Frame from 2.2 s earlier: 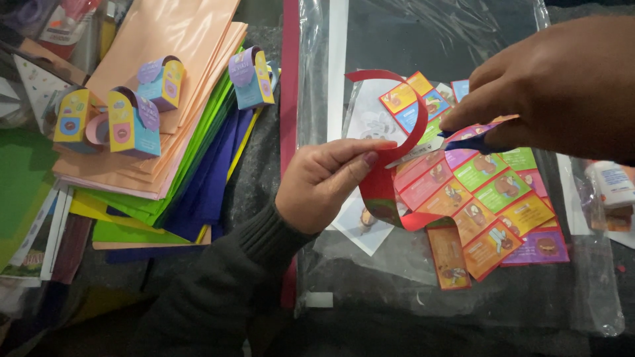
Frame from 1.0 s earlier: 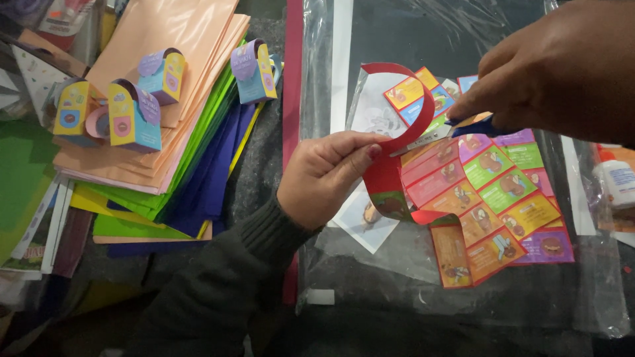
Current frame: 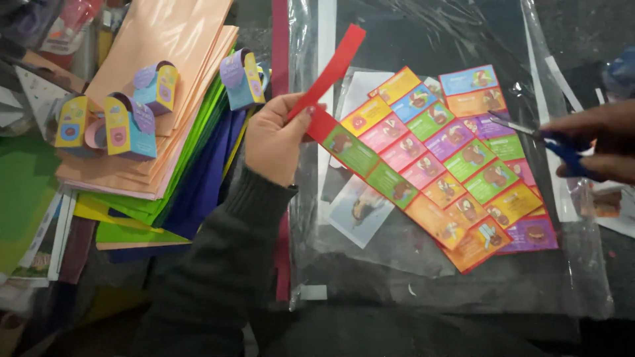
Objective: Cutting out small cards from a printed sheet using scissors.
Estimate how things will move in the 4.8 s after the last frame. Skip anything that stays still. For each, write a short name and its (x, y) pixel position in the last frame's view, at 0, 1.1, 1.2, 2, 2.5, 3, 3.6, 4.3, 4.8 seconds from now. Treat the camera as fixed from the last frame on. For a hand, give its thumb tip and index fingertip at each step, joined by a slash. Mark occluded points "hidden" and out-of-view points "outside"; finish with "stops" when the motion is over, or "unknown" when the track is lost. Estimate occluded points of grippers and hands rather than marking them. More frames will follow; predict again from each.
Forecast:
blue-handled scissors: (541, 136) (474, 160) (488, 150) (560, 137) (432, 188) (442, 176) (440, 175) (443, 170) (447, 172)
card strip with red paper tail: (335, 139) (324, 116) (324, 119) (322, 137) (309, 138) (322, 145) (324, 145) (327, 146) (332, 146)
orange printed card: (437, 220) (464, 168) (472, 164) (497, 137) (486, 110) (507, 129) stops
green printed card: (392, 185) (398, 146) (401, 145) (401, 136) (389, 124) (406, 136) (405, 135) (411, 141) (412, 142)
left hand: (310, 110)/(314, 100) (336, 123)/(350, 119) (335, 123)/(348, 117) (389, 147)/(406, 139) (376, 136)/(397, 127) (393, 148)/(415, 140) (391, 147)/(414, 141) (394, 151)/(417, 144) (397, 153)/(419, 150)
right hand: (578, 167)/(551, 134) (483, 186)/(487, 142) (493, 180)/(500, 134) (546, 152)/(571, 103) (436, 222)/(423, 194) (444, 210)/(429, 176) (443, 206)/(432, 179) (438, 201)/(432, 176) (439, 200)/(437, 182)

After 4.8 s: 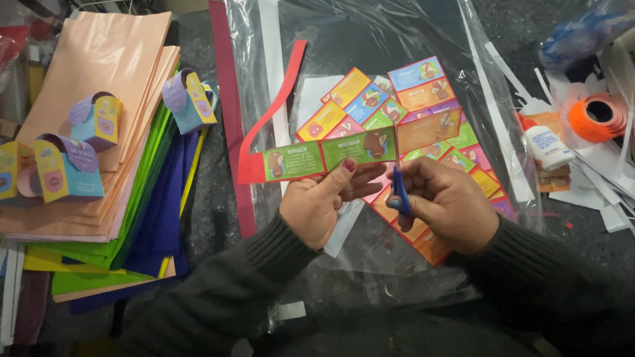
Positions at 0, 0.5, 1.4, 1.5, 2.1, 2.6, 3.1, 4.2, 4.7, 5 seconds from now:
blue-handled scissors: (398, 173) (444, 146) (380, 203) (381, 201) (383, 190) (383, 189) (384, 190) (388, 184) (391, 178) (403, 172)
card strip with red paper tail: (281, 164) (291, 166) (300, 153) (301, 152) (311, 157) (311, 157) (311, 158) (316, 160) (320, 158) (329, 146)
orange printed card: (429, 130) (418, 142) (399, 161) stops
green printed card: (358, 149) (376, 160) (398, 128) (400, 127) (416, 139) (417, 138) (416, 137) (418, 137) (422, 134) (431, 122)
left hand: (345, 162)/(367, 156) (358, 171)/(377, 161) (320, 147)/(332, 139) (320, 148)/(337, 139) (332, 153)/(351, 143) (333, 154)/(353, 144) (333, 155)/(354, 144) (340, 157)/(355, 143) (336, 155)/(351, 139) (315, 146)/(329, 132)
right hand: (395, 201)/(391, 183) (417, 180)/(425, 141) (398, 232)/(383, 200) (394, 233)/(379, 204) (389, 223)/(377, 191) (389, 222)/(377, 185) (390, 220)/(377, 186) (390, 209)/(384, 189) (391, 204)/(388, 187) (400, 193)/(398, 178)

